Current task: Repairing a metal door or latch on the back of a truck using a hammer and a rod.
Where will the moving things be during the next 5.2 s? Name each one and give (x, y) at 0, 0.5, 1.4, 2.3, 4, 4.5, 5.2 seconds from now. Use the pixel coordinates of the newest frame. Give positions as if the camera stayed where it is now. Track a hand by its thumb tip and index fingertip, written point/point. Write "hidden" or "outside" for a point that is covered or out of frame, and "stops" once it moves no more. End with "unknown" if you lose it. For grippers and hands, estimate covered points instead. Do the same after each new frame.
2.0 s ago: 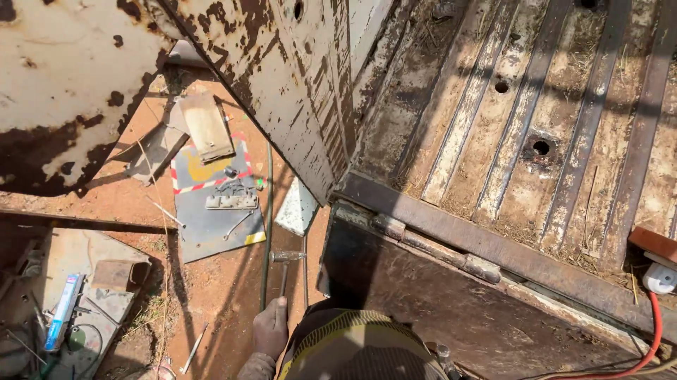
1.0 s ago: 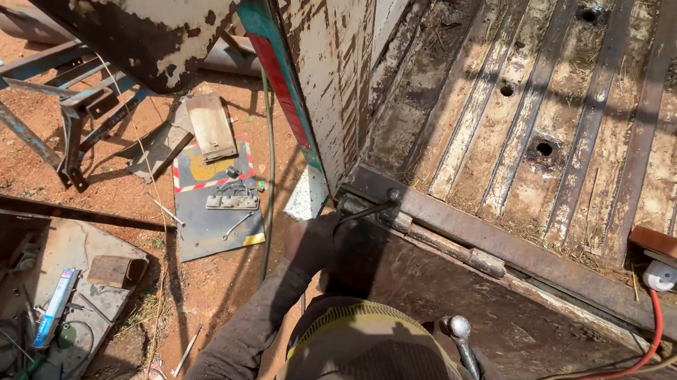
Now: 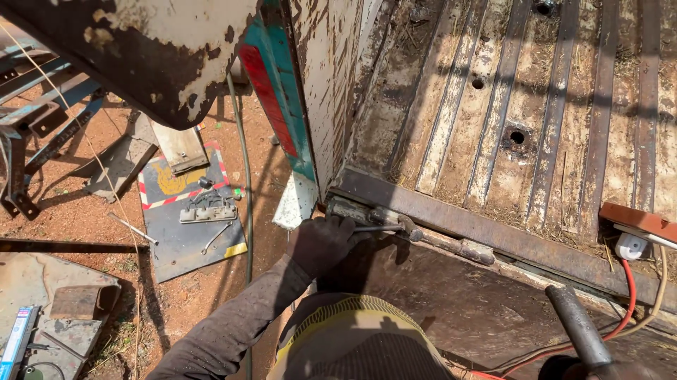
small metal-handled hammer: (381, 228) (379, 226) (356, 221) (343, 201) (365, 229) (356, 227) (374, 228)
heavy club hammer: (579, 329) (522, 322) (491, 276) (482, 251) (559, 295) (512, 248) (563, 288)
left hand: (367, 235)/(343, 230) (361, 236)/(339, 229) (338, 231)/(311, 232) (331, 214)/(307, 212) (360, 243)/(346, 249) (350, 243)/(346, 254) (373, 241)/(367, 264)
right hand: (525, 352)/(540, 362) (484, 309)/(492, 321) (460, 283)/(469, 270) (454, 274)/(469, 293) (564, 334)/(572, 333) (466, 256)/(475, 253) (561, 323)/(573, 326)

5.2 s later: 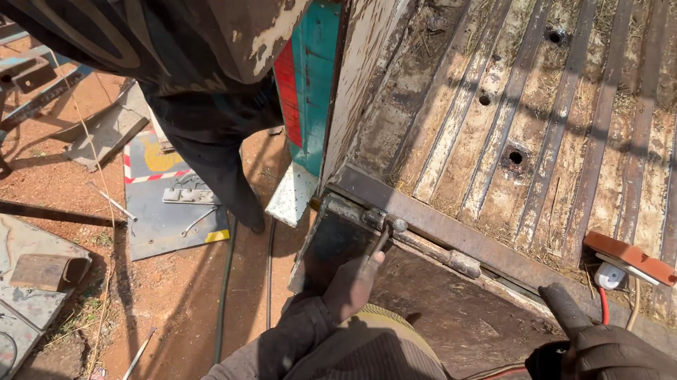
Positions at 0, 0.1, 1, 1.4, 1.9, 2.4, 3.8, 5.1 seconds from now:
small metal-handled hammer: (380, 244) (383, 246) (385, 248) (385, 247) (384, 247) (392, 256) (389, 260) (384, 255)
heavy club hammer: (566, 322) (547, 304) (437, 243) (518, 298) (461, 278) (522, 316) (442, 316) (488, 343)
left hand: (378, 257)/(370, 279) (377, 260)/(373, 279) (381, 265)/(373, 287) (381, 260)/(375, 280) (374, 264)/(368, 286) (377, 279)/(371, 288) (378, 263)/(355, 284) (366, 268)/(366, 271)
right hand: (562, 358)/(573, 360) (546, 331)/(543, 331) (454, 269)/(461, 274) (546, 288)/(538, 309) (451, 306)/(465, 307) (483, 332)/(488, 327) (431, 319)/(438, 311) (450, 323)/(456, 316)

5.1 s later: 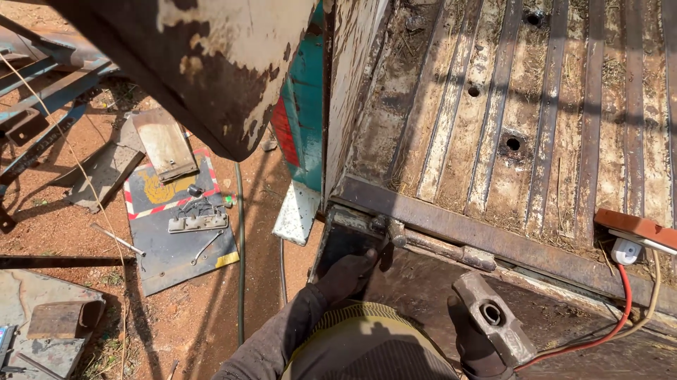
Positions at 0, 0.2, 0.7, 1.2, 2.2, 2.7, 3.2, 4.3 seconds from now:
small metal-handled hammer: (384, 247) (385, 248) (391, 253) (394, 255) (391, 254) (376, 246) (387, 254) (368, 253)
heavy club hammer: (492, 319) (482, 337) (444, 296) (497, 335) (498, 336) (474, 311) (477, 346) (423, 286)
left hand: (368, 262)/(368, 266) (368, 265)/(380, 251) (375, 256)/(358, 277) (386, 278)/(379, 278) (382, 279)/(376, 278) (367, 256)/(354, 283) (373, 262)/(362, 291) (357, 257)/(344, 286)
right hand: (453, 305)/(459, 297) (451, 299)/(455, 308) (433, 305)/(442, 293) (458, 308)/(468, 314) (473, 303)/(473, 309) (451, 348)/(448, 342) (469, 338)/(475, 351) (418, 302)/(421, 298)

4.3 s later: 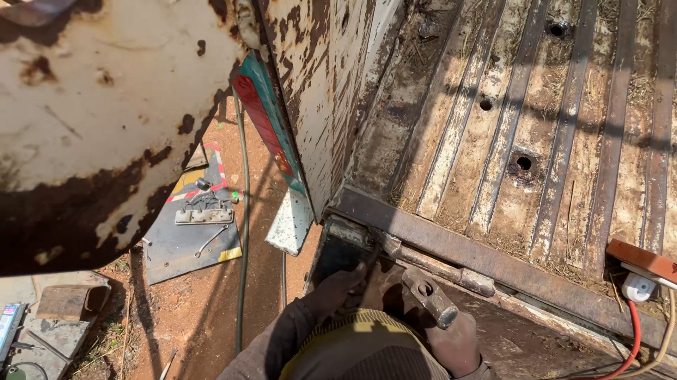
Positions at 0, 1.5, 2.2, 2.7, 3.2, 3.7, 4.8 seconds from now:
small metal-handled hammer: (373, 259) (383, 194) (400, 208) (414, 217) (407, 214) (403, 217) (413, 217)
heavy club hammer: (428, 297) (392, 315) (410, 330) (408, 293) (409, 310) (438, 357) (454, 367)
left hand: (362, 261)/(347, 290) (405, 129)/(405, 148) (442, 155)/(440, 166) (465, 167)/(462, 178) (452, 163)/(450, 173) (452, 166)/(453, 177) (459, 166)/(458, 177)
right hand: (421, 313)/(425, 308) (402, 337)/(402, 320) (397, 338)/(396, 327) (410, 302)/(416, 305) (403, 296)/(405, 303) (417, 321)/(417, 334) (459, 375)/outside

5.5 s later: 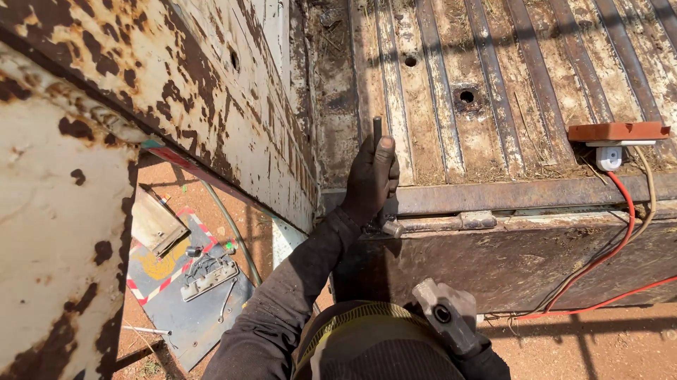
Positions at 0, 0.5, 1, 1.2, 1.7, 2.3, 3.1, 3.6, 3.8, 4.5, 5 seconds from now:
small metal-handled hammer: (381, 201) (379, 206) (383, 213) (382, 212) (385, 199) (385, 226) (447, 265) (366, 250) (342, 259) (344, 251) (347, 252)
heavy club hammer: (443, 316) (459, 330) (475, 346) (473, 350) (421, 253) (445, 311) (466, 290) (466, 289) (460, 285) (505, 288) (497, 199)
left hand: (385, 145)/(394, 153) (373, 148)/(372, 170) (398, 167)/(383, 182) (396, 161)/(388, 176) (406, 162)/(389, 177) (383, 221)/(383, 240) (405, 337)/(402, 296) (377, 304)/(378, 297) (340, 285)/(354, 310) (342, 279)/(355, 305) (349, 284)/(358, 304)

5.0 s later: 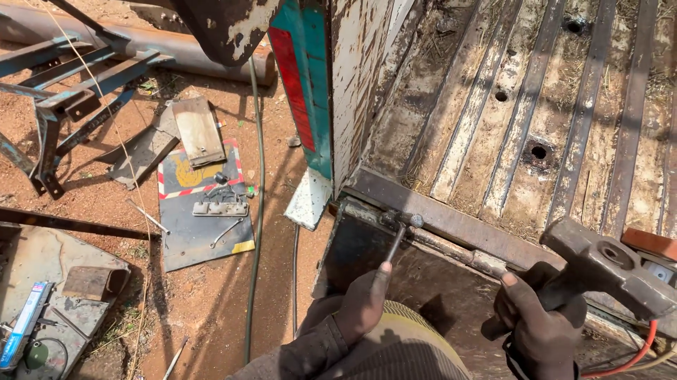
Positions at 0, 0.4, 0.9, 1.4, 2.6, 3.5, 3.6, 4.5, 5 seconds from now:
small metal-handled hammer: (397, 243) (395, 247) (397, 245) (397, 241) (457, 267) (494, 282) (495, 279) (498, 278) (489, 276)
heavy club hammer: (592, 269) (549, 317) (452, 235) (628, 311) (504, 341) outside outside outside outside
left hand: (383, 271)/(380, 293) (385, 281)/(384, 275) (386, 271)/(385, 281) (381, 263)/(377, 289) (441, 276)/(427, 300) (472, 285)/(450, 280) (473, 283)/(451, 278) (477, 280)/(453, 276) (466, 279)/(444, 275)
right hand: (509, 278)/(516, 298) (597, 321)/(588, 351) (463, 261)/(471, 264) (519, 273)/(519, 279) (489, 368)/outside outside outside outside outside

